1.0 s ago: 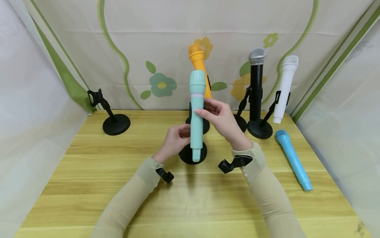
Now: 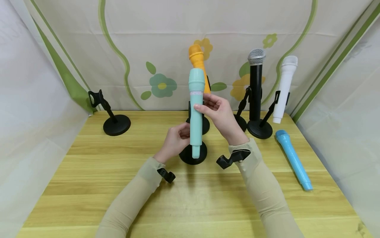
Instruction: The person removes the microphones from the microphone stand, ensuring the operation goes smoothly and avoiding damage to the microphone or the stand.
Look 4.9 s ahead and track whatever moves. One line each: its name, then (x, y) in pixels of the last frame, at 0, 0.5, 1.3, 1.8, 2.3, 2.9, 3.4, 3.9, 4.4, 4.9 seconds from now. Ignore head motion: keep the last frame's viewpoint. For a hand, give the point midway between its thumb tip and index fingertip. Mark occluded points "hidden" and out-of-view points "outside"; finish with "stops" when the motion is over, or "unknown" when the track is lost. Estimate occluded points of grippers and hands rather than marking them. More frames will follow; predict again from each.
mint green microphone: (197, 112) (196, 108) (197, 100) (197, 96) (197, 98) (197, 99) (197, 99) (197, 98) (196, 97) (196, 93)
right hand: (196, 101) (196, 95) (197, 87) (197, 84) (197, 85) (196, 95) (198, 102) (198, 102) (198, 100) (197, 95)

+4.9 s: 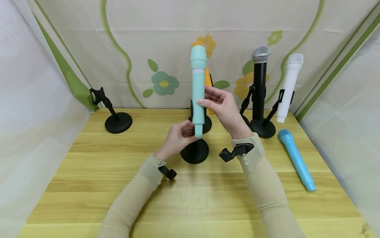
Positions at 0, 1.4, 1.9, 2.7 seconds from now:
mint green microphone: (198, 91) (199, 79) (199, 76) (228, 57)
black microphone stand: (195, 144) (196, 141) (196, 140) (196, 134)
right hand: (200, 93) (201, 81) (202, 78) (227, 62)

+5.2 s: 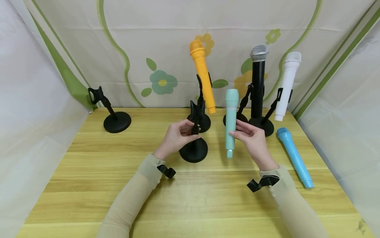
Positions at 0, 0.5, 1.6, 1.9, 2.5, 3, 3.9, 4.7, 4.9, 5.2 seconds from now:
mint green microphone: (231, 123) (237, 136) (266, 154) (270, 160) (278, 163) (281, 162) stops
right hand: (234, 125) (240, 136) (271, 153) (274, 158) (282, 161) (285, 161) (266, 142) (228, 127) (218, 123) (205, 118)

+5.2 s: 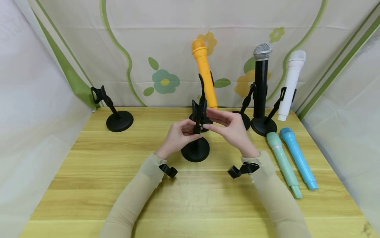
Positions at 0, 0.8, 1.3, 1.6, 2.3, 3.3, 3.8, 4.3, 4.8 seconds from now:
right hand: (207, 117) (198, 116) (198, 116) (198, 116) (199, 118) (199, 121) stops

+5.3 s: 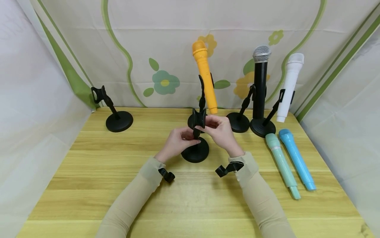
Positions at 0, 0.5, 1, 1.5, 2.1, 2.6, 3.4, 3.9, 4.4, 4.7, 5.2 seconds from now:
black microphone stand: (197, 136) (196, 135) (188, 129) (172, 119) (157, 111) (154, 108) stops
left hand: (199, 139) (198, 142) (188, 135) (173, 123) (159, 116) (155, 113) (155, 114) (153, 115) (162, 118) (169, 121) (179, 122)
right hand: (198, 125) (197, 128) (187, 120) (171, 108) (154, 100) (149, 97) (156, 102) (172, 108) (183, 115) (192, 117) (209, 118)

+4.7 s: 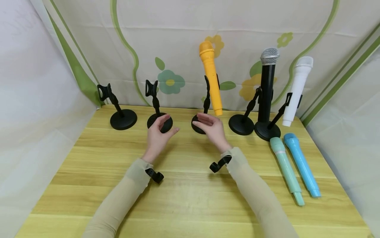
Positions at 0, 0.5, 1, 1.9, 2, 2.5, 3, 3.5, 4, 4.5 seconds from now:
orange microphone: (211, 78) (211, 78) (211, 78) (211, 78) (211, 78) (211, 79) (213, 79) (212, 92) (209, 110) (208, 110)
black microphone stand: (207, 105) (207, 105) (207, 105) (206, 107) (206, 107) (206, 108) (205, 110) (205, 123) (202, 138) (201, 138)
left hand: (173, 121) (183, 122) (195, 117) (208, 114) (208, 114) (207, 114) (208, 116) (207, 130) (205, 144) (205, 144)
right hand: (196, 118) (213, 119) (221, 108) (207, 96) (207, 96) (209, 97) (211, 98) (211, 112) (208, 127) (208, 127)

